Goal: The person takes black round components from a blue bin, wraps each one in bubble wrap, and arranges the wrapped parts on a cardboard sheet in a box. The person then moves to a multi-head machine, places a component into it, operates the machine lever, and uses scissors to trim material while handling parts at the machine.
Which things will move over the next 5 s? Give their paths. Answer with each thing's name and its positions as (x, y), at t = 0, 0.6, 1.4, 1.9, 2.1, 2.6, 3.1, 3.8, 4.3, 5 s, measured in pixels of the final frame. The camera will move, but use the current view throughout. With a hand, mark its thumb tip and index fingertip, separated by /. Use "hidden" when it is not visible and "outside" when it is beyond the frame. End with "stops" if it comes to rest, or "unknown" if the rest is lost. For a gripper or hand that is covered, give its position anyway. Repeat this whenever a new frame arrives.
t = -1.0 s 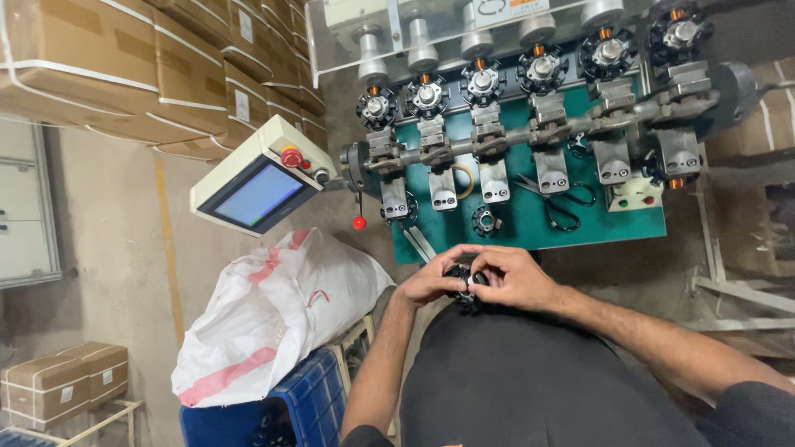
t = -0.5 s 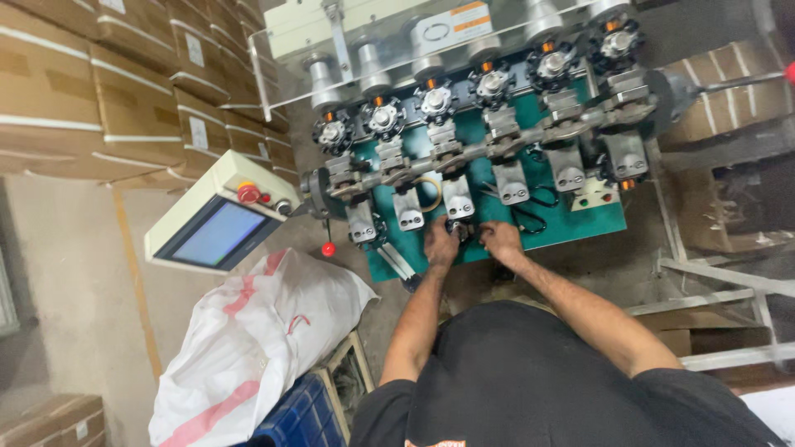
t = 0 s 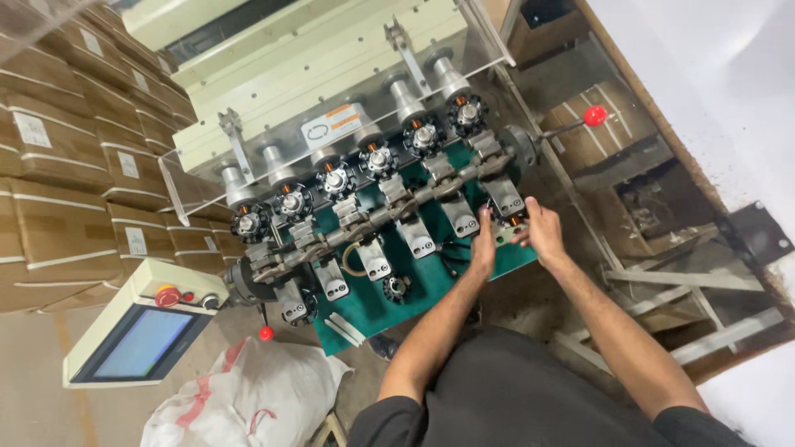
black round stator with copper coil: (395, 287) (395, 287) (395, 287) (395, 287) (395, 287) (395, 287) (395, 287) (395, 287) (395, 287) (449, 298)
black round stator with copper coil: (511, 217) (475, 277) (363, 319) (347, 334) (352, 332) (316, 344) (314, 388) (327, 358) (327, 334) (391, 292)
left hand: (485, 202)/(495, 209) (488, 279)/(480, 250) (347, 309)/(359, 303) (333, 316)/(357, 313) (342, 315)/(356, 308) (322, 337)/(320, 326) (326, 376)/(322, 372) (328, 350)/(331, 327) (345, 327)/(325, 312) (400, 289)/(388, 277)
right hand: (532, 197)/(519, 211) (467, 251)/(478, 269) (397, 304)/(388, 299) (390, 318)/(374, 317) (356, 307)/(346, 301) (364, 345)/(379, 345) (339, 321)/(340, 325) (351, 322)/(360, 321) (359, 305)/(349, 294) (404, 289)/(410, 285)

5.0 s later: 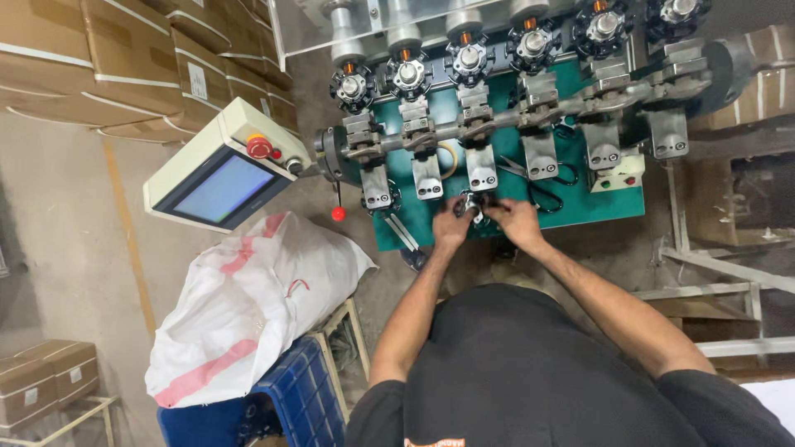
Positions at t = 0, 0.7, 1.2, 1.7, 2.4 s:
black round stator with copper coil: (525, 232) (590, 260) hidden hidden hidden
black round stator with copper coil: (472, 206) (593, 248) hidden hidden hidden
left hand: (478, 206)/(466, 190) (514, 238)/(512, 231) (509, 232)/(507, 232) (457, 249)/(451, 250) (409, 384)/(412, 384)
right hand: (483, 207)/(488, 205) (599, 244)/(581, 240) (742, 368)/(730, 367) (718, 262)/(711, 267) (417, 262)/(418, 264)

